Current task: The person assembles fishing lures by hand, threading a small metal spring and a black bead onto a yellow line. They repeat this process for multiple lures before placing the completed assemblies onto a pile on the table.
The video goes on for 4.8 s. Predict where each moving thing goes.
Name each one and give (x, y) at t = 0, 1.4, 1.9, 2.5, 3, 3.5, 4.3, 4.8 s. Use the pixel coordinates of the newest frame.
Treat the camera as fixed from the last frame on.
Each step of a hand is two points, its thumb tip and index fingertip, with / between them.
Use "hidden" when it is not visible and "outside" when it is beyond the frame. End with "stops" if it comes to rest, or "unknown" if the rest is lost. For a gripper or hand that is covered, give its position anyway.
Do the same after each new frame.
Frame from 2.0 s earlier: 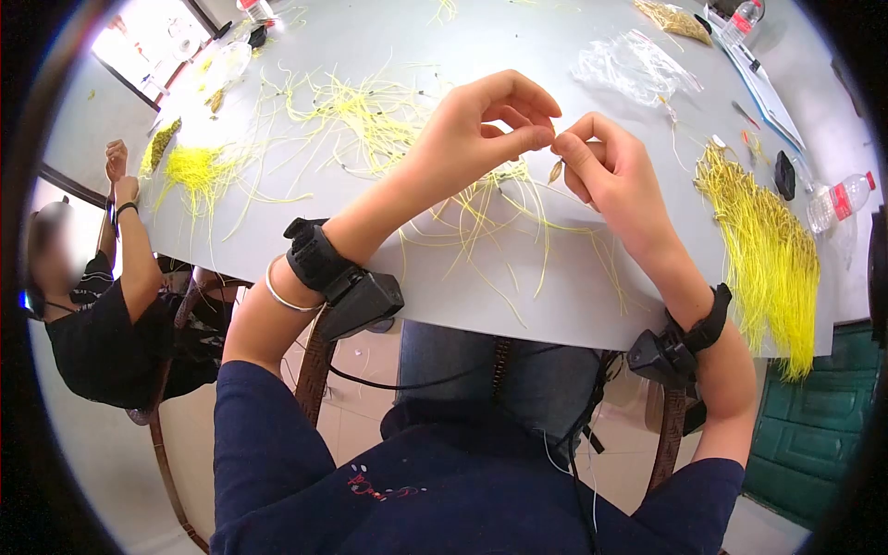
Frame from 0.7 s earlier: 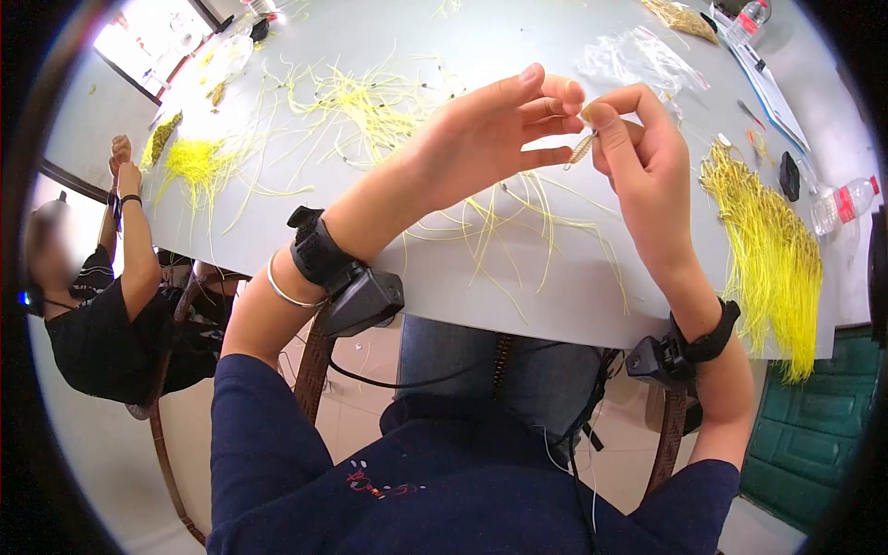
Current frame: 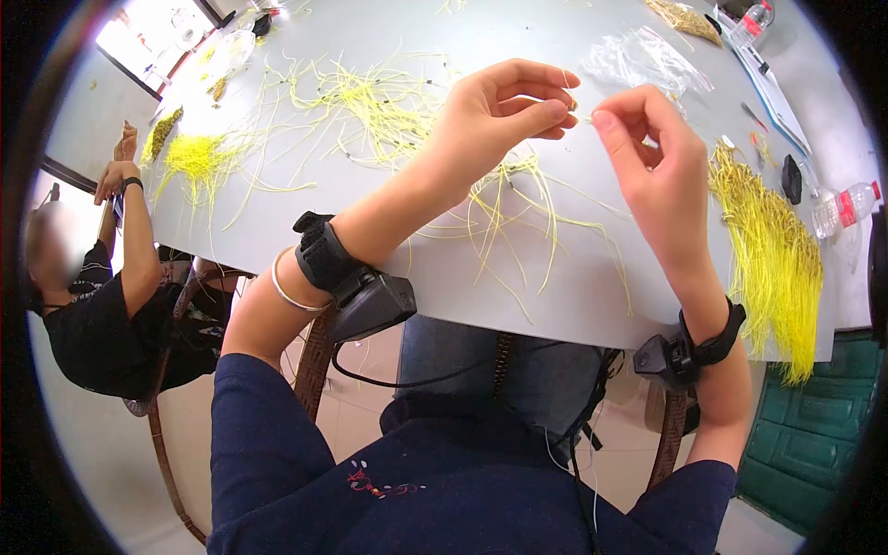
small brass spring: hidden hidden (542, 170) (543, 154) hidden hidden (531, 150) (548, 158)
yellow line with black bead: (583, 118) (612, 141) (579, 148) (502, 127) (610, 119) (615, 125) (551, 218) (553, 175)
left hand: (568, 108)/(572, 84) (595, 171)/(597, 159) (577, 147)/(574, 149) (578, 119)/(567, 118) (581, 125)/(588, 124) (599, 169)/(599, 157) (548, 135)/(562, 130) (574, 128)/(566, 128)
right hand: (605, 114)/(608, 124) (645, 94)/(647, 75) (692, 101)/(661, 67) (585, 128)/(579, 125) (672, 93)/(637, 92) (691, 83)/(674, 69) (623, 112)/(592, 121) (580, 129)/(573, 122)

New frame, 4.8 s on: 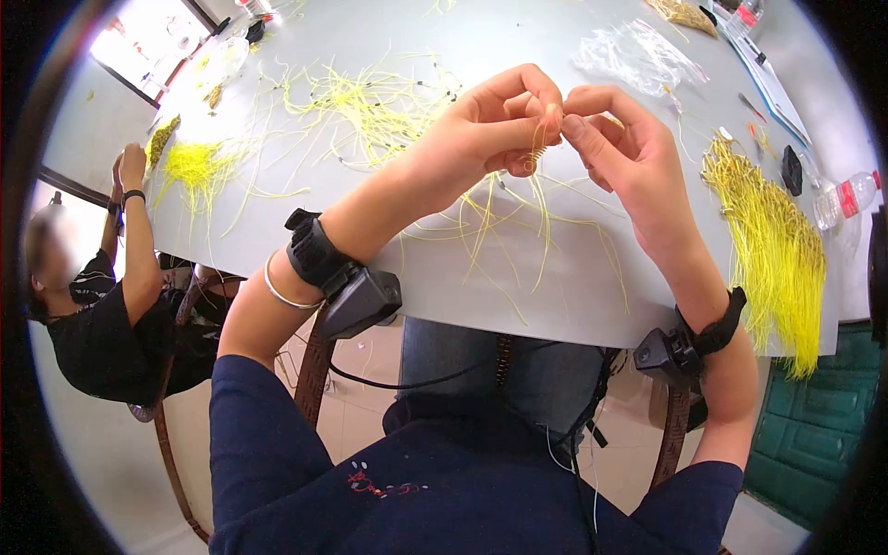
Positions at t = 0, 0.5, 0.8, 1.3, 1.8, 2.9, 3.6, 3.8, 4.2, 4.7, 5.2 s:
small brass spring: (531, 157) (532, 159) (525, 156) (538, 151) (549, 203) hidden hidden hidden (583, 191) (505, 49) (416, 26)
yellow line with black bead: (538, 173) (539, 153) (539, 135) (593, 109) (635, 152) (575, 126) (585, 127) (586, 130) (635, 168) (554, 91) (412, 96)
left hand: (557, 125)/(549, 125) (562, 113)/(544, 109) (558, 117)/(536, 112) (562, 119)/(540, 114) (589, 183)/(601, 193) (559, 128)/(564, 122) (559, 126)/(550, 131) (561, 135)/(550, 137) (574, 201)/(601, 169) (501, 65)/(501, 52) outside
right hand: (564, 126)/(558, 119) (613, 107)/(589, 115) (585, 102)/(563, 103) (654, 71)/(630, 71) (696, 66)/(683, 63) (598, 123)/(594, 117) (597, 123)/(597, 121) (589, 131)/(588, 126) (594, 122)/(594, 112) (600, 114)/(601, 109) (604, 109)/(612, 104)

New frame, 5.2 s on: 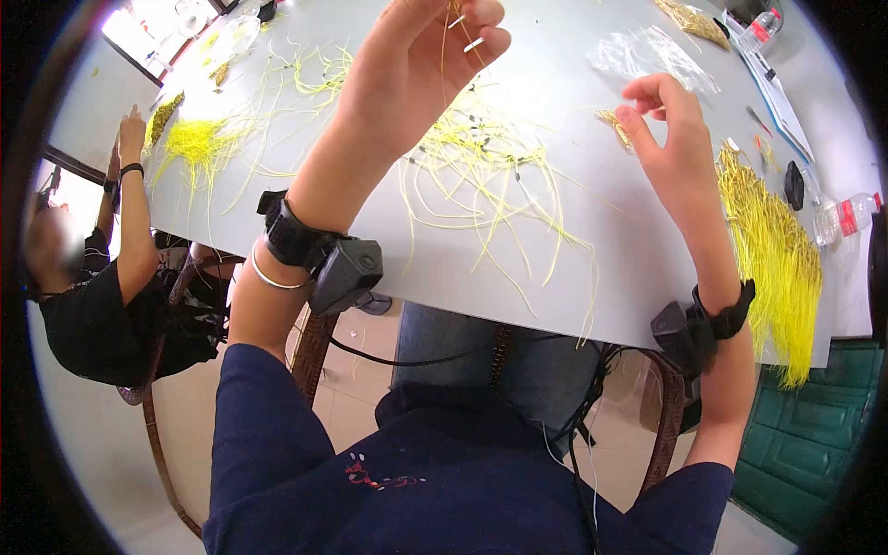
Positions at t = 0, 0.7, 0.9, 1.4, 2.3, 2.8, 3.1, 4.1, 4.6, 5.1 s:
small brass spring: (457, 7) (534, 35) (546, 55) (567, 83) (564, 90) (566, 95) (565, 98) (566, 143) (559, 133) (552, 147)
yellow line with black bead: (445, 76) (518, 110) (531, 121) hidden hidden hidden hidden hidden hidden hidden
yellow line with black bead: (592, 257) (596, 232) (617, 216) (607, 177) (607, 181) (608, 188) (615, 190) (616, 194) (587, 161) (584, 161)
left hand: outside (543, 47)/(544, 45) (553, 67)/(553, 60) (567, 96)/(568, 80) (565, 105)/(560, 89) (564, 108)/(561, 92) (565, 107)/(560, 84) (570, 129)/(558, 120) (567, 116)/(558, 116) (567, 115)/(553, 116)
right hand: (625, 109)/(632, 106) (548, 160)/(555, 157) (596, 110)/(601, 107) (597, 111)/(585, 117) (585, 119)/(581, 128) (581, 128)/(573, 134) (587, 124)/(573, 124) (578, 127)/(575, 129) (579, 121)/(573, 126) (572, 128)/(573, 135)

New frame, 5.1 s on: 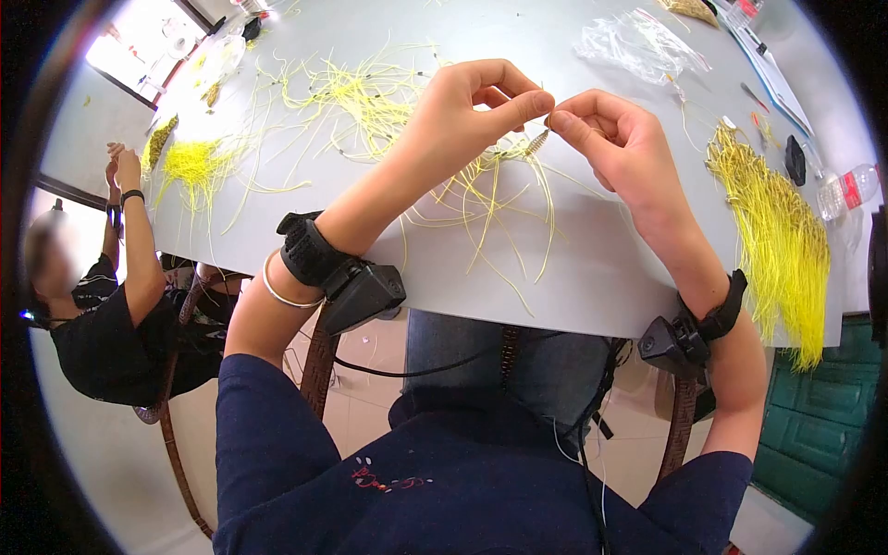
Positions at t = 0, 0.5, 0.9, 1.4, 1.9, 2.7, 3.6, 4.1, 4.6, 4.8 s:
small brass spring: (537, 142) (554, 139) (555, 135) (572, 102) (557, 120) (532, 151) (555, 186) (541, 181) (533, 151) (537, 152)
yellow line with black bead: (569, 153) (570, 153) (561, 143) (572, 130) (559, 108) (576, 113) (610, 133) (607, 132) (529, 151) (513, 139)
left hand: (548, 107)/(536, 110) (550, 107)/(538, 109) (552, 106)/(545, 103) (579, 118)/(584, 82) (552, 103)/(552, 79) (564, 123)/(568, 115) (590, 170)/(596, 157) (578, 164)/(578, 151) (549, 116)/(542, 119) (556, 117)/(545, 120)
right hand: (555, 119)/(557, 126) (566, 113)/(565, 122) (570, 109)/(568, 122) (581, 95)/(577, 106) (571, 111)/(576, 120) (589, 93)/(596, 97) (641, 74)/(637, 71) (659, 81)/(628, 77) (570, 105)/(552, 104) (574, 108)/(562, 111)

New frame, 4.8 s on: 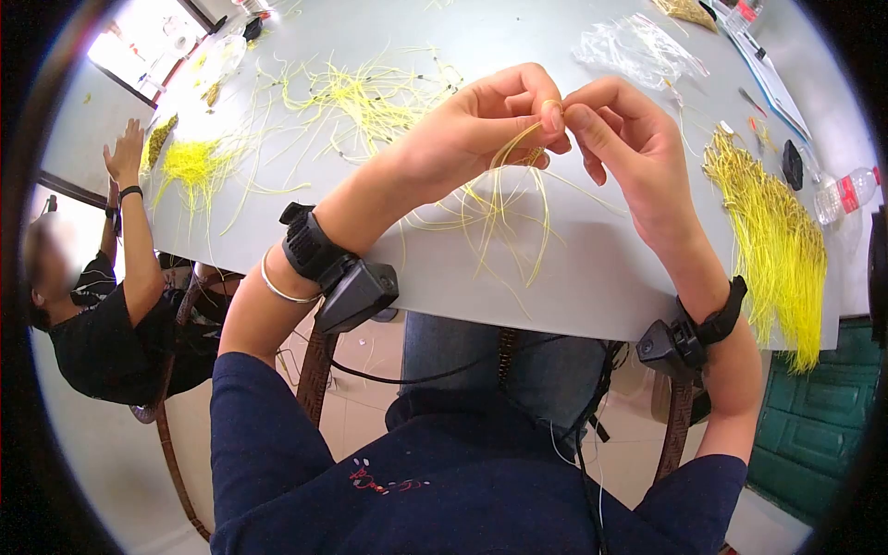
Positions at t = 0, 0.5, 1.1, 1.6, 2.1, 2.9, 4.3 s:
yellow line with black bead: (511, 143) (517, 107) (564, 112) (583, 126) (595, 155) (590, 120) (581, 132)
left hand: (554, 121)/(542, 124) (555, 106)/(544, 97) (557, 111)/(538, 102) (577, 149)/(556, 125) (581, 183)/(563, 147) (578, 156)/(565, 117) (576, 150)/(571, 127)
right hand: (571, 112)/(559, 115) (602, 103)/(575, 114) (647, 76)/(628, 90) (665, 68)/(653, 81) (650, 63)/(629, 73) (591, 121)/(589, 112) (586, 125)/(591, 118)

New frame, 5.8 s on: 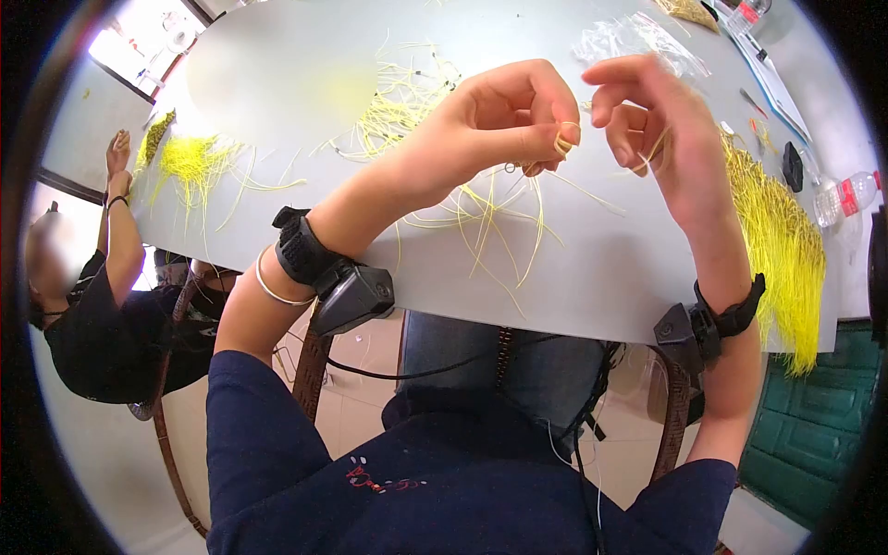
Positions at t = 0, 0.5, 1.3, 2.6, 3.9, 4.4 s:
small brass spring: (518, 166) hidden hidden hidden hidden (530, 73)
yellow line with black bead: (583, 125) (554, 126) (576, 102) (613, 143) (570, 129) (534, 124)
left hand: (566, 146)/(556, 140) (557, 133)/(529, 131) (554, 117)/(526, 103) (592, 155)/(540, 187) (560, 139)/(556, 123) (536, 91)/(535, 79)
right hand: (677, 52)/(591, 72) (567, 125)/(565, 117) (662, 70)/(624, 58) (689, 71)/(668, 73) (592, 130)/(598, 118) (581, 108)/(570, 98)

